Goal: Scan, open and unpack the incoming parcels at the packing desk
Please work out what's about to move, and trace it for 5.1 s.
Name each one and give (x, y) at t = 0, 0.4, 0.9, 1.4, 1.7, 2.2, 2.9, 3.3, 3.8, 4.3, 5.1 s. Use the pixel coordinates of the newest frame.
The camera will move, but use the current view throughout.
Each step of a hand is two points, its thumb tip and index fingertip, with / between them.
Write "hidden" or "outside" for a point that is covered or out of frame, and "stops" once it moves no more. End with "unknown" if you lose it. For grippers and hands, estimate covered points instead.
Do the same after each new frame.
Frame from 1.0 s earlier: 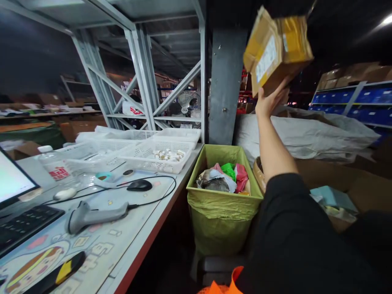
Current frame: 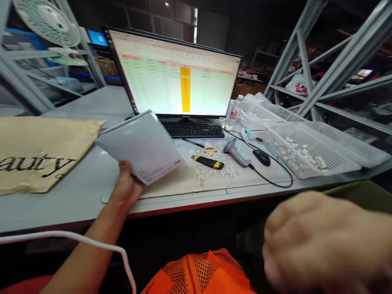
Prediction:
pale blue product box: (141, 149) (162, 142) (174, 143) (146, 156) (147, 158) (146, 158) (149, 159) (144, 159) (147, 160) (147, 158) (164, 132)
grey barcode scanner: (236, 153) (234, 151) (215, 169) (230, 150) (223, 142) (218, 139) (218, 139) (218, 139) (218, 139) (218, 139) (220, 153)
left hand: (128, 154)/(144, 148) (162, 159)/(145, 149) (171, 156)/(155, 147) (141, 168)/(122, 160) (150, 176)/(130, 169) (150, 177)/(132, 170) (148, 178)/(131, 168) (149, 177)/(131, 169) (148, 177)/(131, 168) (142, 176)/(119, 165) (160, 149)/(138, 142)

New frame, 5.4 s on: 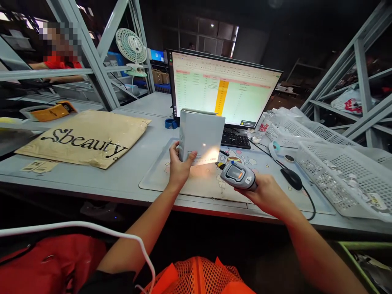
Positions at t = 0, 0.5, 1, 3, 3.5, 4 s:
pale blue product box: (202, 137) (178, 156) (171, 159) hidden hidden hidden
grey barcode scanner: (239, 176) (251, 155) hidden (253, 167) (253, 167) (254, 162)
yellow padded mailer: (87, 139) (87, 139) (87, 139) (95, 138) (142, 170) (143, 170)
left hand: (195, 151)/(180, 142) (169, 166)/(155, 156) (171, 176)/(158, 169) (97, 145)/(90, 150) (161, 212)/(165, 195) (123, 177)/(132, 171)
right hand: (236, 189)/(240, 189) (250, 163)/(252, 160) (239, 147)/(239, 143) (255, 274)/(224, 253) unknown

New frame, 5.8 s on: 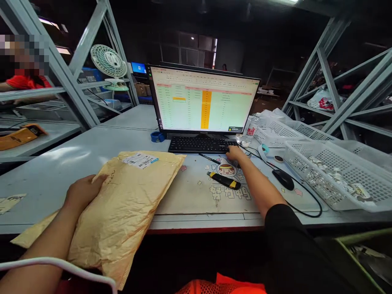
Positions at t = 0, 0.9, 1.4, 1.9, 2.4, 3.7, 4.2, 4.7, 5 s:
yellow padded mailer: (119, 208) (124, 209) (118, 211) (120, 208) (121, 207) (124, 194) (124, 192) (123, 198) (119, 210)
left hand: (108, 174)/(104, 181) (108, 176)/(106, 180) (106, 175)/(104, 182) (104, 174)/(104, 182) (103, 175)/(102, 181) (101, 176)/(100, 183) (100, 178)/(97, 182) (103, 172)/(101, 180) (104, 174)/(103, 181)

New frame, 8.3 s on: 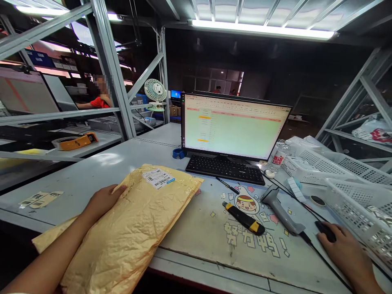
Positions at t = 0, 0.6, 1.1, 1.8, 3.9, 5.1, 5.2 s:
yellow padded mailer: (127, 226) (127, 226) (127, 226) (126, 227) hidden (127, 227) (139, 218)
black computer mouse: (326, 231) (325, 230) (324, 230) (325, 230) (347, 258) stops
black and yellow utility knife: (244, 219) (244, 219) (244, 219) (244, 219) (244, 219) (292, 149) (284, 175)
right hand: (319, 228)/(321, 223) (319, 227)/(321, 221) (319, 227)/(321, 221) (320, 227)/(321, 221) (297, 215)/(296, 205) (267, 149)/(274, 155) (275, 173)/(279, 171)

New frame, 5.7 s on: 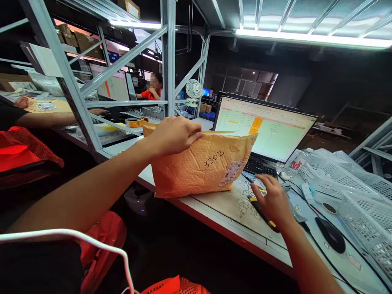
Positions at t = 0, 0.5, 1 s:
left hand: (201, 133)/(196, 135) (185, 124)/(182, 130) (191, 119)/(187, 119)
right hand: (252, 185)/(253, 178) (200, 145)/(197, 148) (191, 160)/(194, 161)

